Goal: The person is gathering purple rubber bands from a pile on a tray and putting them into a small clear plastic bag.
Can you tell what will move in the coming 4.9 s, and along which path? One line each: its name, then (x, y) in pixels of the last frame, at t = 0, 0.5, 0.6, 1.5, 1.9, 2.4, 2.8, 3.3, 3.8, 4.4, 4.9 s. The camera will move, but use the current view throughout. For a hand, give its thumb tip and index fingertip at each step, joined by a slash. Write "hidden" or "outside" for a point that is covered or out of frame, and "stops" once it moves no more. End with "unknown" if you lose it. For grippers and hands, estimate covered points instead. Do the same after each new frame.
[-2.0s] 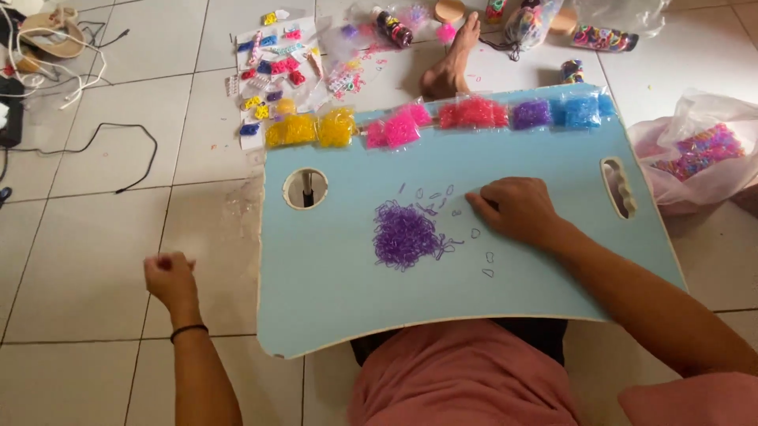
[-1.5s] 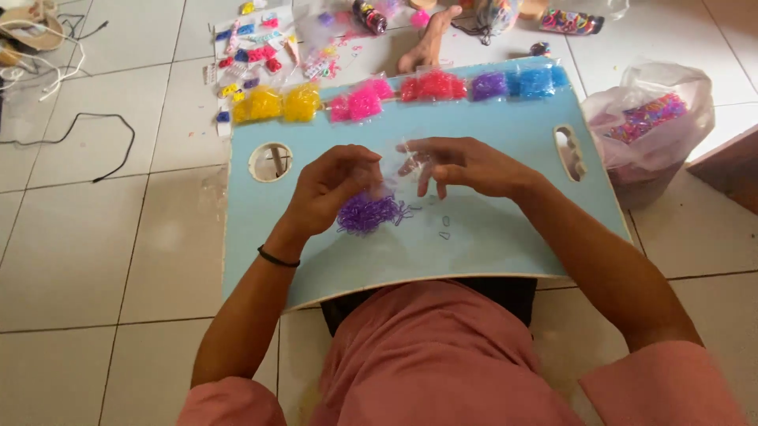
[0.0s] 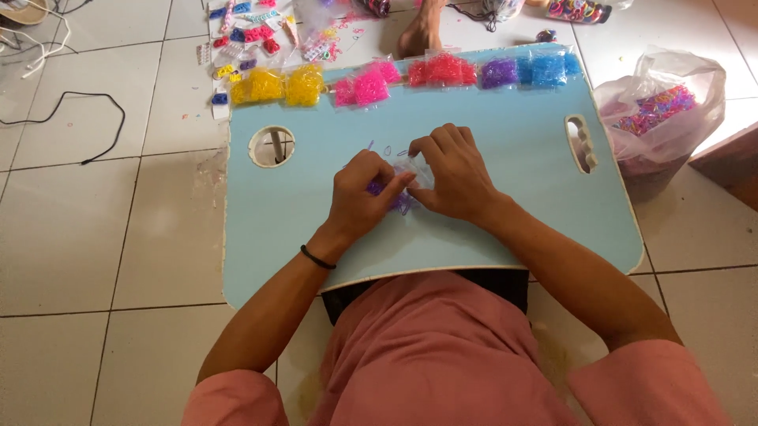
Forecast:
small clear plastic bag: (413, 172) (412, 171) (413, 171) (423, 170) (436, 156) (437, 155) (436, 156) (435, 164) (443, 154) (437, 158) (434, 160)
left hand: (408, 176)/(394, 181) (416, 181)/(408, 179) (416, 189)/(410, 190) (425, 195)/(427, 188) (388, 182)/(382, 169) (378, 166)/(375, 165) (379, 169)/(382, 162) (419, 159)/(421, 155) (395, 150)/(389, 146) (366, 161)/(364, 162) (375, 164)/(372, 159)
right hand: (407, 178)/(412, 153) (407, 183)/(415, 155) (408, 188)/(414, 157) (411, 193)/(408, 158) (422, 171)/(430, 151) (421, 168)/(434, 151) (419, 169)/(433, 154) (411, 184)/(424, 162) (420, 172)/(427, 162) (422, 172)/(431, 153) (419, 176)/(434, 156)

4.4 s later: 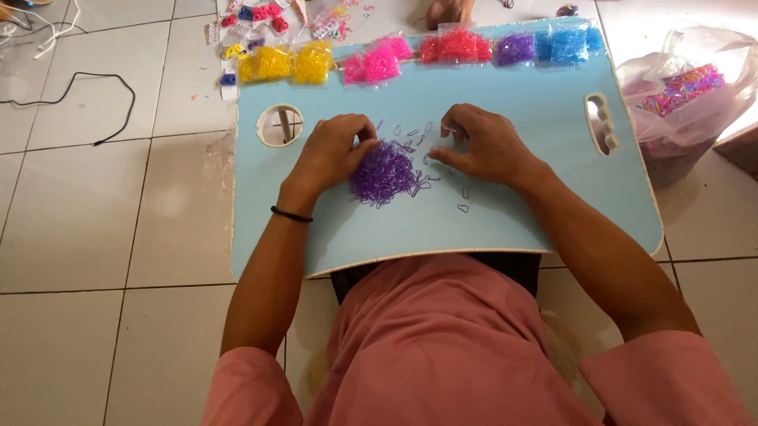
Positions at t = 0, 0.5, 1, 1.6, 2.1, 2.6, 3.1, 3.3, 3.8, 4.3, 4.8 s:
small clear plastic bag: (449, 138) (446, 140) (441, 143) (444, 142) (445, 142) (445, 142) (448, 145) (449, 151) (442, 141) (434, 127) (420, 134)
left hand: (376, 141)/(374, 142) (385, 143)/(382, 139) (409, 130)/(408, 122) (404, 124)/(404, 103) (367, 169)/(377, 164) (413, 136)/(414, 130) (436, 131)/(447, 126) (442, 143)/(446, 142) (432, 132)/(433, 138) (441, 144)/(419, 109) (428, 158)/(423, 129)
right hand: (433, 153)/(443, 133) (430, 156)/(446, 136) (423, 162)/(437, 143) (422, 168)/(433, 147) (423, 164)/(434, 145) (421, 164)/(433, 146) (424, 172)/(426, 156) (425, 176)/(425, 163) (426, 159)/(425, 125) (450, 112)/(420, 109) (440, 118)/(439, 123)

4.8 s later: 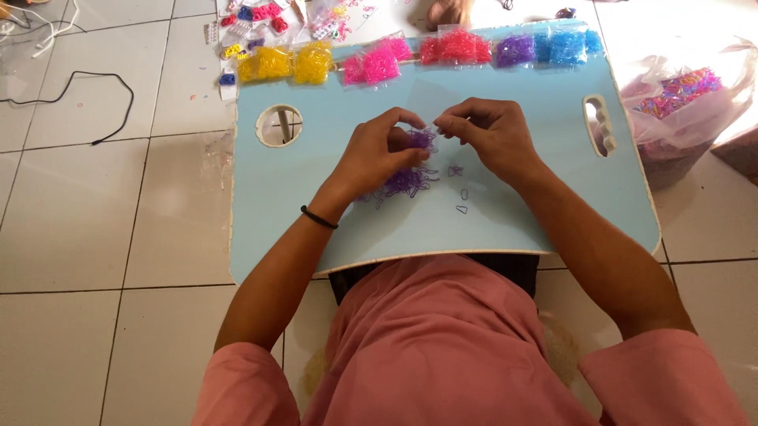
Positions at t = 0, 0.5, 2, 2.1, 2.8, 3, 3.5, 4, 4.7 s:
small clear plastic bag: (420, 134) (361, 102) (402, 130) (402, 130) (388, 125) (361, 108) (359, 106) (385, 128) (399, 136)
left hand: (428, 157)/(424, 128) (376, 116)/(370, 95) (423, 151)/(412, 127) (423, 151)/(412, 128) (417, 137)/(407, 128) (386, 113)/(375, 101) (379, 105)/(373, 98) (414, 138)/(401, 123) (424, 152)/(416, 129)
right hand: (440, 117)/(439, 122) (404, 187)/(386, 164) (412, 105)/(407, 104) (411, 111)/(408, 109) (403, 57)/(412, 58) (418, 134)/(414, 118) (410, 159)/(411, 171) (422, 88)/(421, 80) (394, 116)/(397, 103)

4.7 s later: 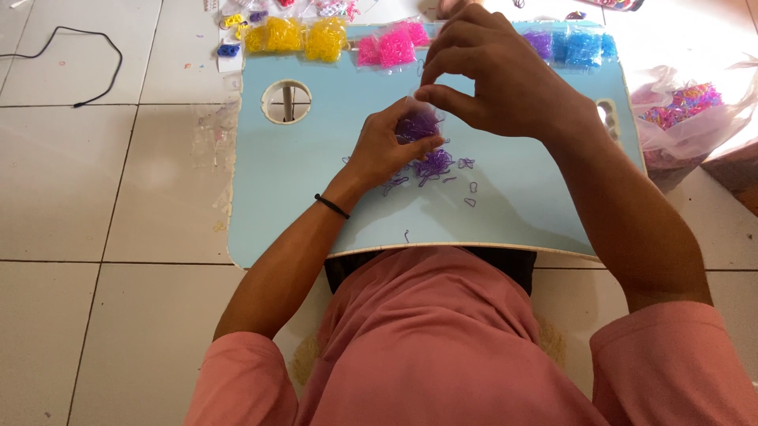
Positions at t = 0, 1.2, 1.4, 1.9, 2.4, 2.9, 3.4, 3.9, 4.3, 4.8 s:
small clear plastic bag: (417, 122) (437, 140) (434, 132) (437, 137) (430, 128) (433, 129) (431, 140) (430, 141) (403, 99) (367, 71)
left hand: (442, 140)/(434, 116) (444, 153)/(452, 133) (444, 147)/(449, 132) (445, 156)/(452, 144) (437, 138)/(442, 136) (439, 145)/(438, 136) (442, 152)/(446, 142) (444, 152)/(451, 144) (411, 104)/(413, 93) (373, 67)/(368, 55)
right hand: (418, 99)/(422, 86) (439, 141)/(445, 139) (441, 156)/(433, 146) (450, 125)/(449, 125) (456, 127)/(455, 120) (455, 137)/(454, 126) (447, 146)/(428, 136) (451, 150)/(440, 147) (474, 52)/(466, 45) (385, 176)/(380, 136)

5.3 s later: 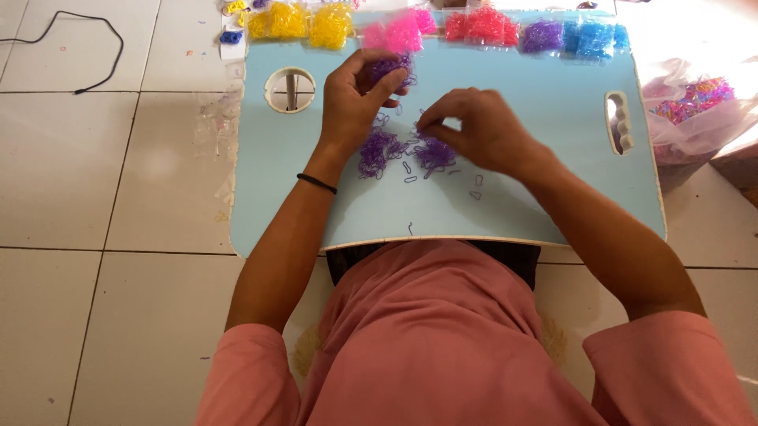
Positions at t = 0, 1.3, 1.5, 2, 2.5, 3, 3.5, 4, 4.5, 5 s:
small clear plastic bag: (390, 71) (427, 104) (426, 111) (417, 114) (414, 110) (415, 107) (414, 109) (420, 119) (404, 108) (382, 74)
left hand: (403, 74)/(397, 60) (435, 121)/(440, 99) (449, 126)/(436, 99) (439, 123)/(423, 105) (439, 119)/(421, 96) (442, 118)/(420, 96) (449, 126)/(419, 99) (449, 131)/(442, 118) (428, 103)/(419, 96) (401, 67)/(391, 63)
right hand: (425, 131)/(417, 126) (459, 72)/(447, 74) (454, 75)/(441, 76) (440, 76)/(432, 77) (427, 92)/(426, 83) (432, 85)/(432, 81) (421, 108)/(421, 100) (433, 120)/(421, 118) (453, 73)/(472, 65) (421, 235)/(395, 178)

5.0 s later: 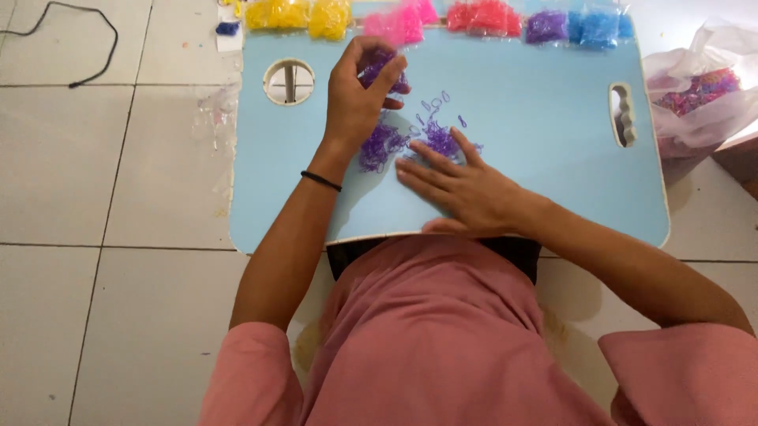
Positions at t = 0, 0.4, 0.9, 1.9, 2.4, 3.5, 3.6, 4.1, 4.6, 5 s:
small clear plastic bag: (383, 67) (383, 65) (375, 65) (418, 101) (424, 103) (432, 122) (429, 122) (430, 126) (434, 120) (399, 77)
pile of purple rubber bands: (413, 143) (412, 145) (395, 142) (430, 153) stops
left hand: (402, 60)/(392, 56) (407, 70)/(393, 46) (400, 70)/(387, 42) (441, 118)/(439, 89) (445, 125)/(445, 88) (446, 144)/(453, 114) (450, 142)/(453, 116) (449, 147)/(451, 113) (453, 140)/(456, 117) (409, 77)/(412, 68)
right hand: (423, 232)/(396, 174) (457, 215)/(486, 144) (395, 146)/(399, 83) (467, 46)/(464, 46) (440, 78)/(441, 76) (454, 121)/(461, 117) (447, 136)/(435, 124) (440, 123)/(448, 124) (456, 129)/(458, 123) (474, 92)/(472, 78)

